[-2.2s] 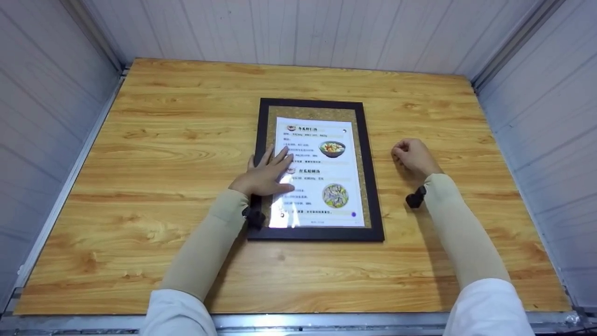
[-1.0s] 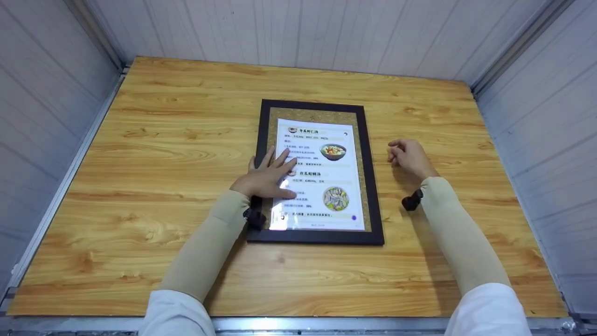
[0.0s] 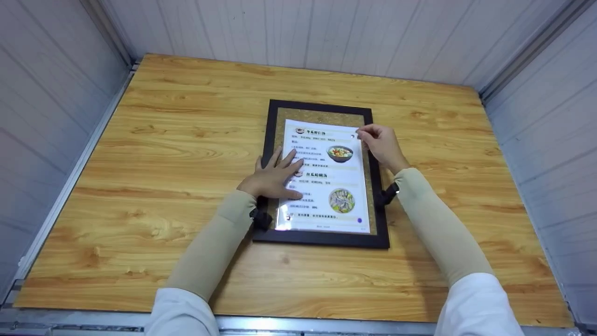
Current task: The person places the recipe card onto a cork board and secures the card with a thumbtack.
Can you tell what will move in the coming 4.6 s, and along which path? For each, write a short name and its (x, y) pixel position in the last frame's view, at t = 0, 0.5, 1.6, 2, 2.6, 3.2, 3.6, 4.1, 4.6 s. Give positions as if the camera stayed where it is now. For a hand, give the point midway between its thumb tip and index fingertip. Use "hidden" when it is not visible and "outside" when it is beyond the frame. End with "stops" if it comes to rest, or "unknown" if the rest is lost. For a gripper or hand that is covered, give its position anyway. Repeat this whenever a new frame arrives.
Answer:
small dark thumbtack: (357, 132) (349, 126) (337, 123) (329, 123) (320, 124) (310, 124) (308, 123) (302, 124) (296, 126)
right hand: (355, 131) (346, 126) (334, 122) (326, 122) (317, 121) (307, 122) (304, 121) (299, 122) (294, 123)

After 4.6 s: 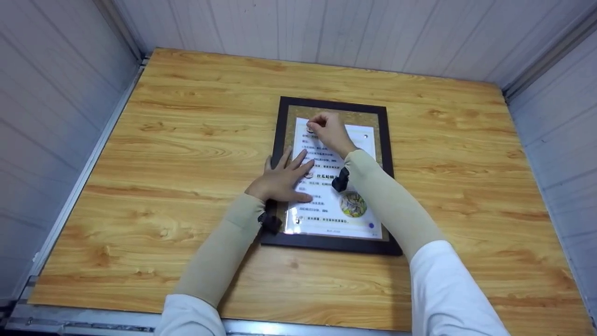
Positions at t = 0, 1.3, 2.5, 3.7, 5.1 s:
right hand: (305, 122) (300, 124) (300, 124) (301, 125) (298, 140)

